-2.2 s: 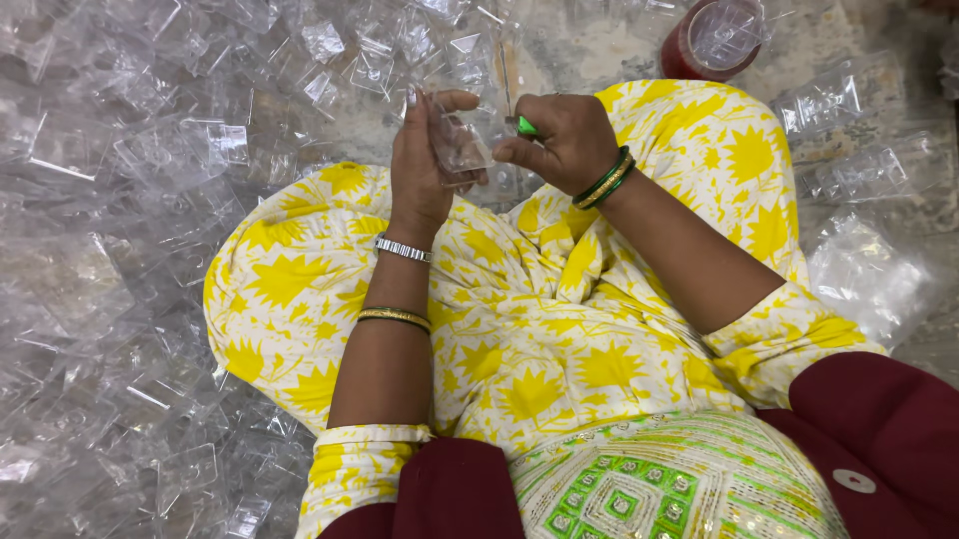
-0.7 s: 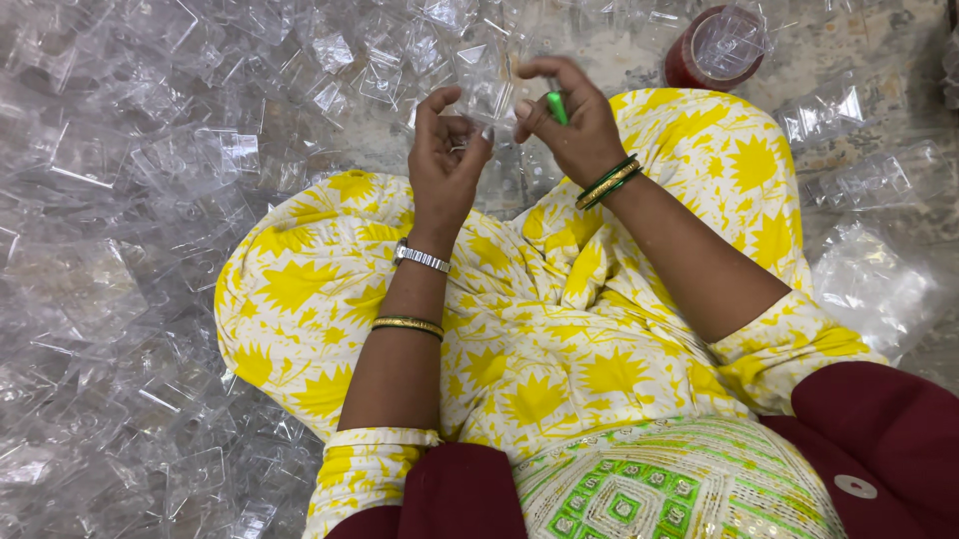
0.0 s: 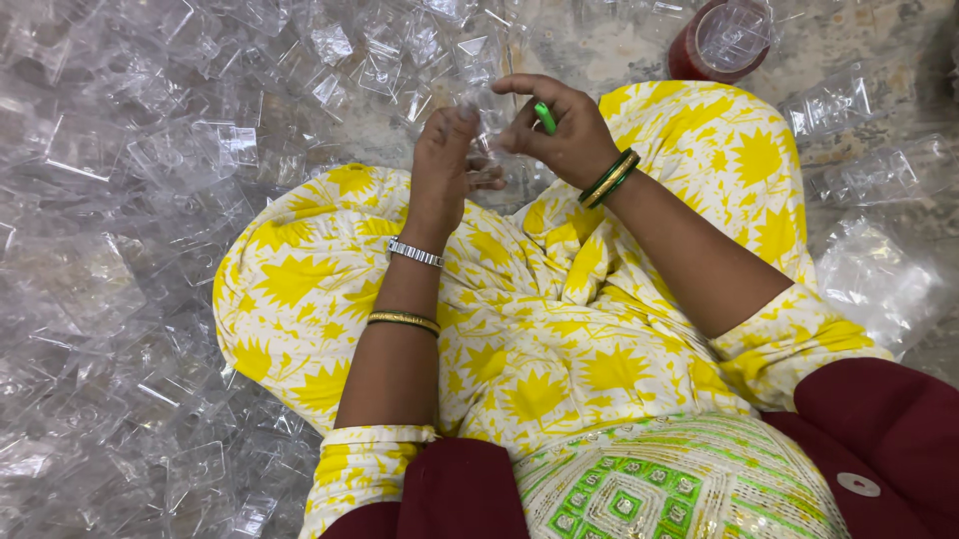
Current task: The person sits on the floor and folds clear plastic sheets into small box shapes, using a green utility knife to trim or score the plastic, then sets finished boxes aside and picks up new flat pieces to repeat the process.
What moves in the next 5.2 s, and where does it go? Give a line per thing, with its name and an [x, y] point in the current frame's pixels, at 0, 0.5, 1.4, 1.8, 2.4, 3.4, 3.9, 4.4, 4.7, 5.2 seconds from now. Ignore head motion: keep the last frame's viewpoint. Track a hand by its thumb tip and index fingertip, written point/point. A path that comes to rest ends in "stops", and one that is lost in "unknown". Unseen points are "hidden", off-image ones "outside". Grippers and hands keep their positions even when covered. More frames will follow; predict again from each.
green utility knife: [545, 117] [532, 89] [513, 118] [523, 88] [520, 85] hidden hidden hidden [494, 137] [536, 117]
clear plastic box: [482, 123] [476, 128] [465, 137] [476, 142] [479, 140] hidden hidden hidden [898, 67] [898, 67]
left hand: [461, 109]/[474, 121] [428, 94]/[453, 112] [425, 94]/[444, 139] [446, 96]/[458, 138] [444, 101]/[458, 138] [431, 117]/[442, 115] [437, 118]/[441, 124] [433, 109]/[422, 99] [436, 128]/[428, 121] [436, 106]/[464, 118]
right hand: [504, 137]/[496, 91] [517, 109]/[515, 77] [510, 125]/[512, 108] [527, 96]/[529, 95] [526, 95]/[532, 96] unknown

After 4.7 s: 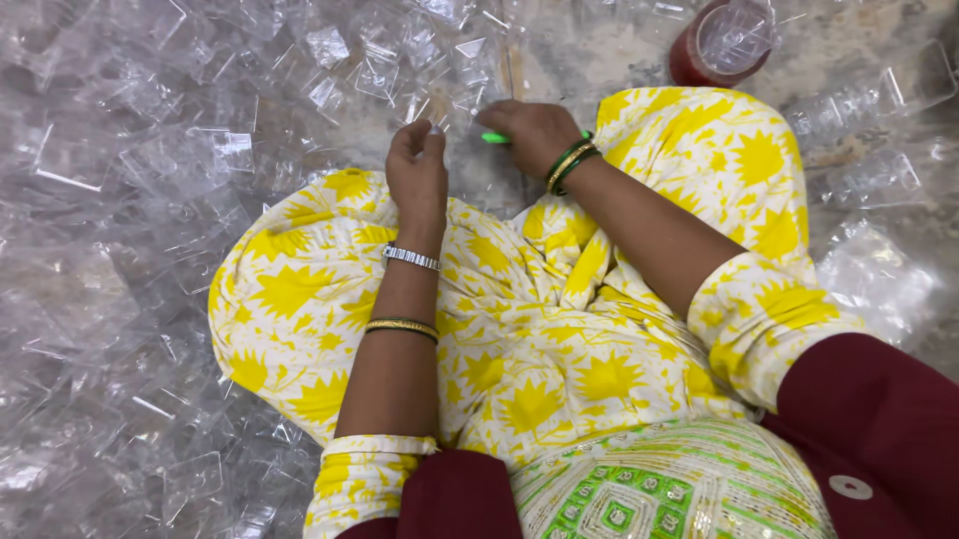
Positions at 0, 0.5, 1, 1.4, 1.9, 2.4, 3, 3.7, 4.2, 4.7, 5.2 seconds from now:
green utility knife: [496, 138] [541, 120] [525, 99] [535, 115] [522, 121] [552, 131] [553, 106] [536, 143] [546, 126] [547, 128] [560, 105]
clear plastic box: [462, 127] [478, 131] [482, 123] [487, 134] [465, 118] [482, 100] [486, 100] [497, 154] [493, 126] [494, 127] [458, 127]
left hand: [437, 128]/[428, 119] [438, 107]/[466, 118] [434, 103]/[455, 107] [443, 109]/[468, 119] [421, 104]/[432, 111] [470, 122]/[444, 113] [486, 142]/[462, 111] [478, 162]/[478, 159] [459, 135]/[457, 127] [455, 130]/[466, 123] [442, 104]/[466, 97]
right hand: [506, 131]/[482, 115] [504, 134]/[502, 128] [532, 97]/[529, 114] [532, 98]/[536, 126] [527, 101]/[526, 140] [542, 83]/[525, 121] [515, 117]/[520, 113] [514, 151]/[519, 137] [530, 133]/[529, 125] [521, 135]/[525, 125] [516, 130]/[537, 106]

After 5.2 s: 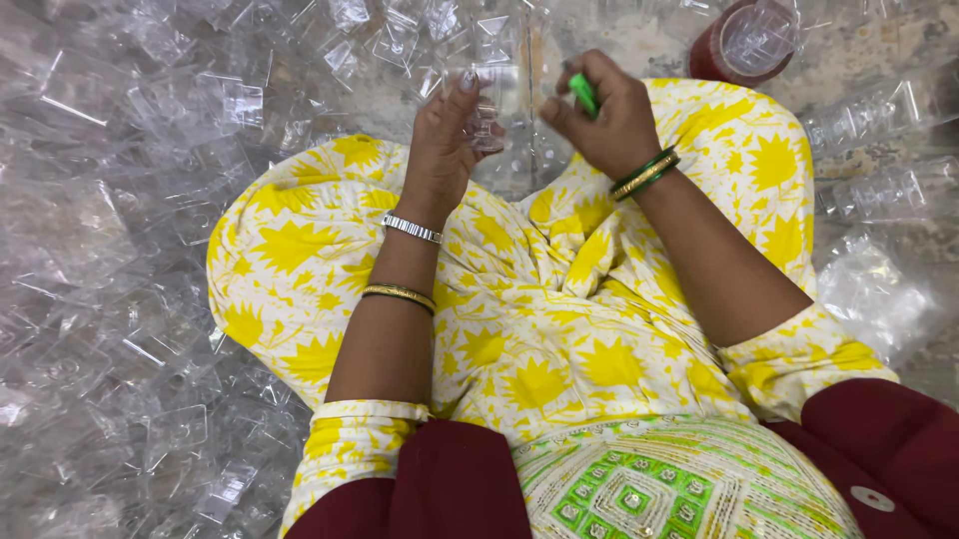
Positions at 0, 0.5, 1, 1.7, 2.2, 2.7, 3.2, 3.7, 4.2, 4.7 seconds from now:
green utility knife: [583, 93] [525, 142] [518, 149] [522, 146] [520, 125] [536, 118] [556, 115] [569, 111] [578, 97] [599, 88]
clear plastic box: [479, 105] [487, 108] [492, 118] [487, 110] [488, 103] [483, 100] [501, 110] [512, 125] [517, 129] [523, 130]
left hand: [467, 79]/[490, 76] [488, 90]/[479, 68] [475, 88]/[475, 70] [456, 83]/[466, 67] [450, 85]/[460, 64] [452, 84]/[458, 62] [492, 99]/[470, 81] [481, 93]/[507, 91] [494, 101]/[512, 136] [502, 120]/[503, 117]
right hand: [537, 113]/[559, 93] [489, 166]/[538, 156] [482, 163]/[518, 158] [484, 157]/[516, 150] [494, 131]/[520, 133] [506, 116]/[532, 128] [513, 123]/[524, 107] [535, 114]/[528, 108] [528, 119]/[529, 93] [550, 89]/[553, 94]

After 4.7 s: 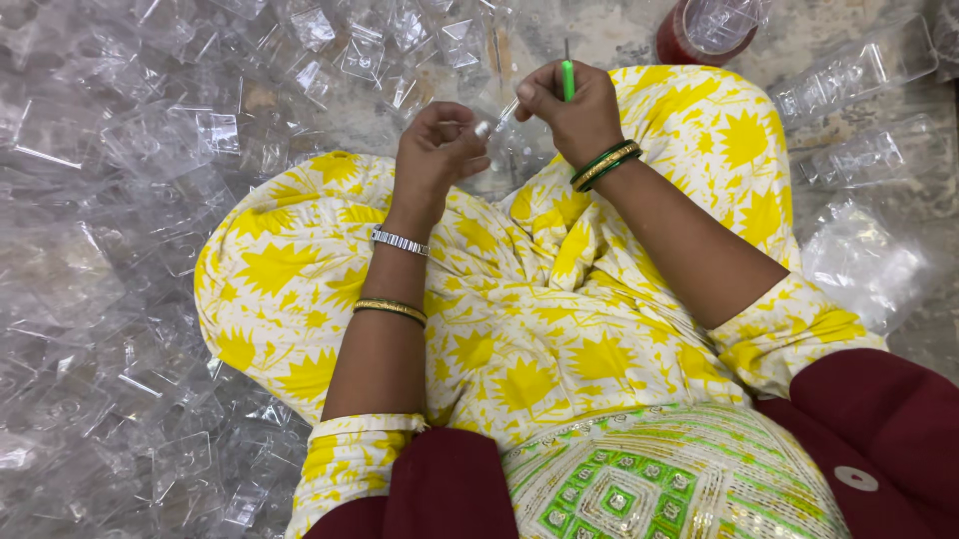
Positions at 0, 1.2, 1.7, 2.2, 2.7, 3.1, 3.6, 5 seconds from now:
green utility knife: [568, 84] [587, 116] [589, 116] [649, 64] [935, 84] [908, 96] hidden [584, 117]
clear plastic box: [498, 132] [508, 129] [510, 132] [574, 51] [890, 75] [885, 74] hidden hidden
left hand: [475, 124]/[477, 121] [477, 135]/[480, 135] [475, 136]/[486, 133] [407, 107]/[383, 93] [430, 124]/[367, 74] [453, 150]/[424, 90] [445, 141]/[411, 100] [447, 118]/[437, 96]
right hand: [520, 89]/[524, 94] [539, 107]/[537, 107] [542, 107]/[537, 106] [597, 69]/[609, 56] [909, 80]/[933, 76] [887, 93]/[904, 67] unknown

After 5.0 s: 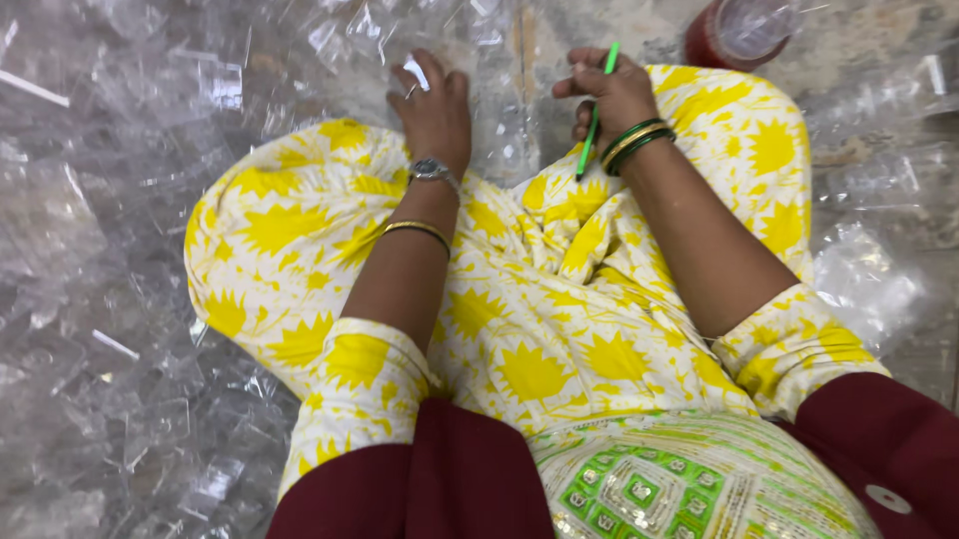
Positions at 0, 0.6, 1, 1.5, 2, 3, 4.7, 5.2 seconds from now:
green utility knife: [598, 108] [592, 97] [576, 74] [551, 100] [539, 112] [551, 107] hidden hidden
clear plastic box: hidden [500, 89] [515, 96] [502, 127] [498, 118] [495, 134] hidden hidden
left hand: [457, 95]/[448, 71] [490, 95]/[487, 88] [497, 99]/[496, 99] [480, 135]/[481, 123] [482, 131]/[480, 128] [468, 121]/[472, 118] [265, 56]/[209, 18] [301, 86]/[266, 28]
right hand: [576, 66]/[573, 54] [556, 68]/[549, 66] [537, 80]/[533, 58] [517, 100]/[511, 99] [518, 103]/[518, 89] [519, 102]/[509, 91] unknown

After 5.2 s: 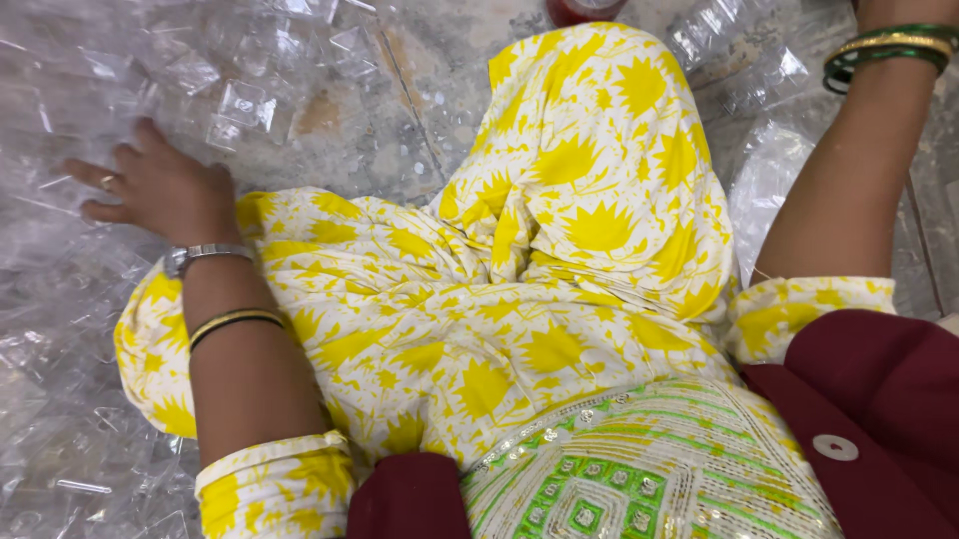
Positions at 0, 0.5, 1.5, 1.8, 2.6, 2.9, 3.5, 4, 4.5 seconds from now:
green utility knife: hidden [578, 8] [503, 67] [502, 73] [461, 98] [481, 100] [431, 107] [420, 120] [417, 115]
clear plastic box: hidden hidden hidden [256, 109] [404, 145] [405, 154] [378, 166] [373, 154] [375, 132]
left hand: [203, 170]/[147, 128] [201, 147]/[149, 86] [296, 143]/[266, 90] [317, 142]/[293, 119] [382, 161]/[379, 143] [362, 164]/[368, 141] [304, 140]/[363, 156] [300, 135]/[362, 156] [333, 141]/[350, 154]

